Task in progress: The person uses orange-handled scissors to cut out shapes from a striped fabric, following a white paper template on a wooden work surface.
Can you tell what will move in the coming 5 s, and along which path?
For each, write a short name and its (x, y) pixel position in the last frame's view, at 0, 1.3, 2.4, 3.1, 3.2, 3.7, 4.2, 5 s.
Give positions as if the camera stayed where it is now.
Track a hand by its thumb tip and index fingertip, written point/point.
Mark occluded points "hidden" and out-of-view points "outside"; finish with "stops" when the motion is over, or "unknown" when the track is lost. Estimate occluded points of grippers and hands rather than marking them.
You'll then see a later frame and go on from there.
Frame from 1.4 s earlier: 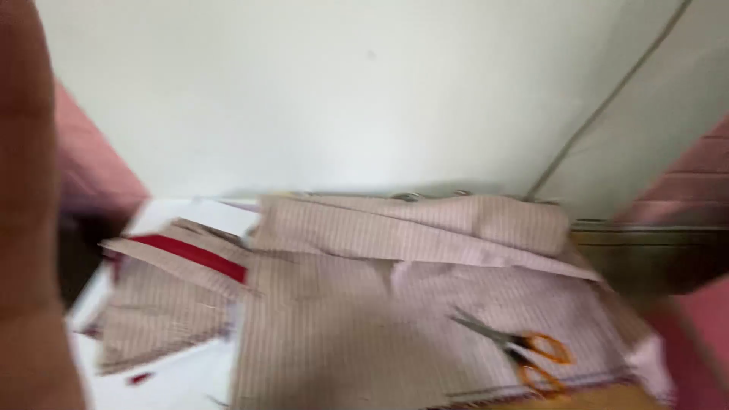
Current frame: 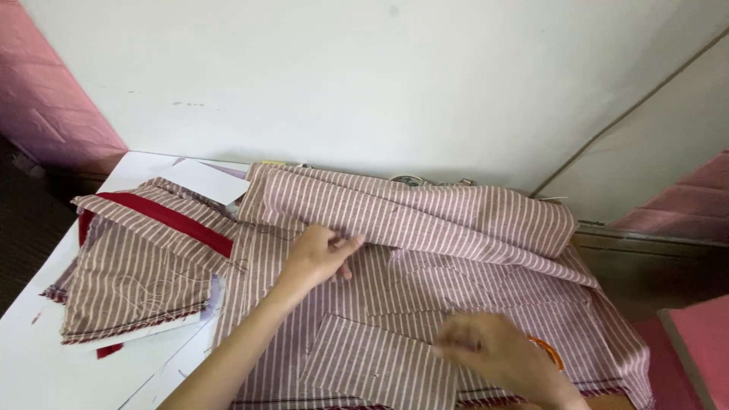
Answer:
small rectangular striped fabric piece: (382, 363) (399, 378) (518, 377) (436, 305) (438, 305) (430, 296) (425, 297) (424, 292)
large striped fabric: (410, 251) (426, 266) (411, 262) (417, 258) stops
left hand: (362, 238)/(341, 267) (403, 336)/(405, 341) (368, 338)/(368, 341) (375, 288)/(372, 288) (392, 295)/(363, 282) (379, 293)/(364, 278) (377, 285)/(372, 295) (383, 287)/(371, 307)
right hand: (434, 352)/(430, 351) (525, 359)/(505, 324) (554, 391)/(570, 370) (479, 306)/(481, 284) (481, 306)/(485, 287) (475, 300)/(485, 258) (426, 309)/(428, 297) (437, 307)/(437, 271)

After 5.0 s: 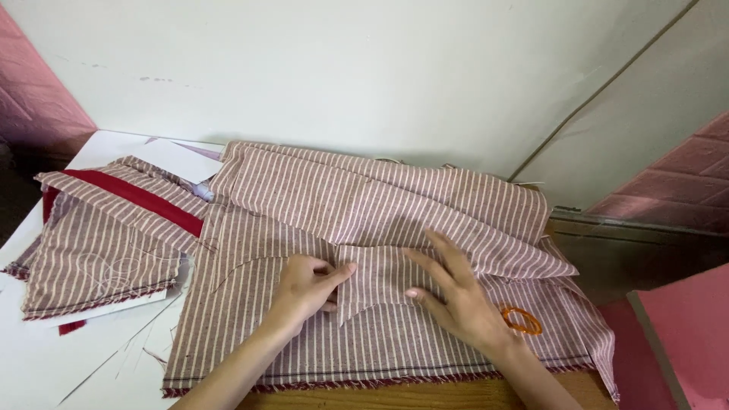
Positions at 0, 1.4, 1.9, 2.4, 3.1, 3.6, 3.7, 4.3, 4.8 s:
small rectangular striped fabric piece: (395, 274) (410, 295) (408, 285) (412, 283) (412, 283) (412, 283) (412, 283) (407, 277) (413, 279)
left hand: (355, 269)/(342, 289) (360, 294)/(349, 309) (364, 279)/(350, 298) (417, 254)/(459, 240) (466, 219)/(453, 177) (451, 202)/(446, 189) (444, 205)/(444, 185) (373, 258)/(343, 267) (359, 312)/(341, 298)
right hand: (407, 288)/(406, 251) (465, 295)/(460, 280) (475, 243)/(464, 224) (479, 287)/(470, 266) (501, 281)/(511, 283) (528, 306)/(537, 319) (516, 294)/(533, 285) (435, 282)/(428, 252) (455, 280)/(479, 288)

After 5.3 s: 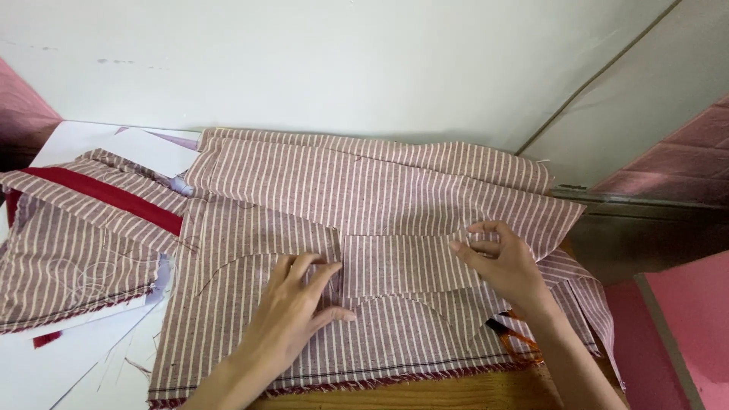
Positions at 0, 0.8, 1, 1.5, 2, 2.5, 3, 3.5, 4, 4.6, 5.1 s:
small rectangular striped fabric piece: (410, 265) (410, 247) (419, 238) (400, 228) (406, 260) stops
left hand: (352, 317)/(339, 262) (335, 317)/(335, 259) (327, 245)/(323, 235) (343, 240)/(344, 237) (349, 260)/(343, 261) (346, 260)/(335, 260) (336, 270)/(329, 260) (350, 285)/(343, 253) (347, 287)/(343, 247) (341, 268)/(339, 256) (336, 263)/(340, 257)
right hand: (454, 247)/(468, 232) (457, 221)/(452, 211) (454, 216)/(438, 213) (452, 205)/(440, 204) (446, 243)/(447, 236) (452, 243)/(454, 237) (450, 247)/(455, 244) (449, 246)/(456, 241) (447, 241)/(459, 233) (447, 249)/(459, 241) (447, 253)/(464, 244)

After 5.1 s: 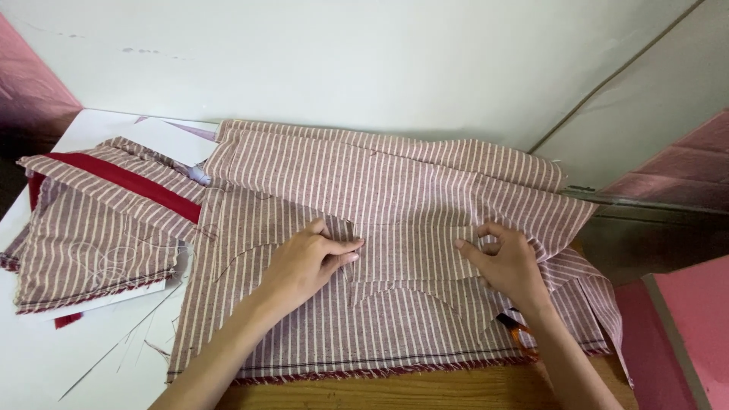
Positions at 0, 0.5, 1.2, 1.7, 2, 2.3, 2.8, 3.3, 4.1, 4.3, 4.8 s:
orange-handled scissors: (507, 321) (507, 321) (507, 321) (507, 321) (523, 327) (552, 357) (582, 399) (522, 358) (521, 352) (521, 351) (515, 344)
left hand: (351, 256)/(354, 250) (366, 270)/(365, 246) (306, 238)/(310, 238) (402, 282)/(420, 274) (441, 296)/(457, 278) (464, 314)/(463, 275) (478, 328)/(477, 311) (470, 328)/(487, 308) stops
right hand: (460, 249)/(476, 241) (462, 245)/(486, 243) (459, 247)/(457, 244) (526, 338)/(526, 319) (546, 348)/(546, 336) (586, 396)/(589, 369) (563, 404)/outside (521, 368)/outside unknown

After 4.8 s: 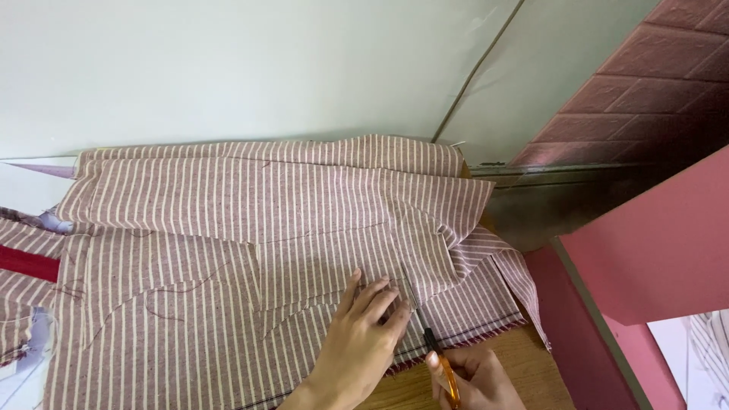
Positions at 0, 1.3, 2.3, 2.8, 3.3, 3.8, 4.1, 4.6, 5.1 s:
orange-handled scissors: (431, 339) (419, 310) (415, 294) (411, 283) (410, 284) (411, 283) (417, 270) (408, 269) (449, 224)
right hand: (424, 352)/(437, 397) (417, 326)/(420, 364) (414, 308)/(417, 348) (413, 295)/(417, 341) (411, 298)/(413, 337) (413, 301)/(419, 336) (434, 272)/(435, 325) (421, 279)/(428, 325) (468, 223)/(490, 253)

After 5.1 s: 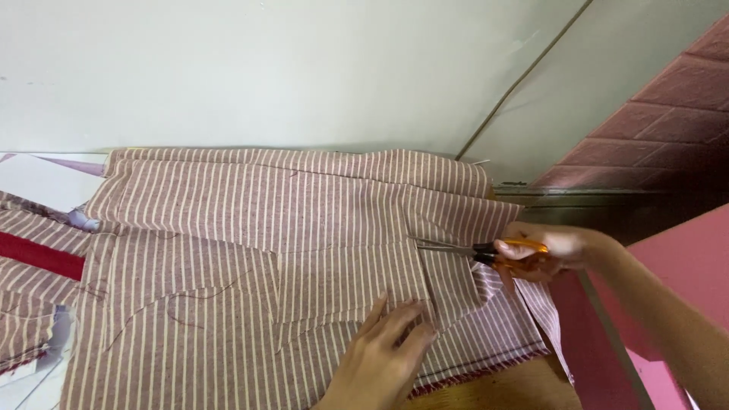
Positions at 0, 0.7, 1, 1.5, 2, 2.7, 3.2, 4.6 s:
orange-handled scissors: (483, 252) (476, 235) (478, 237) (473, 240) (461, 234) (459, 238) (456, 237) (440, 243)
left hand: (423, 349)/(433, 331) (457, 406)/(424, 342) (458, 406)/(426, 340) (460, 404)/(427, 341) (459, 404)/(430, 339) (456, 404)/(429, 339) (458, 403)/(433, 335) (458, 398)/(433, 338)
right hand: (494, 247)/(514, 279) (491, 236)/(496, 265) (493, 241)/(497, 265) (489, 240)/(491, 270) (471, 239)/(482, 264) (471, 249)/(478, 265) (469, 244)/(475, 263) (455, 254)/(461, 270)

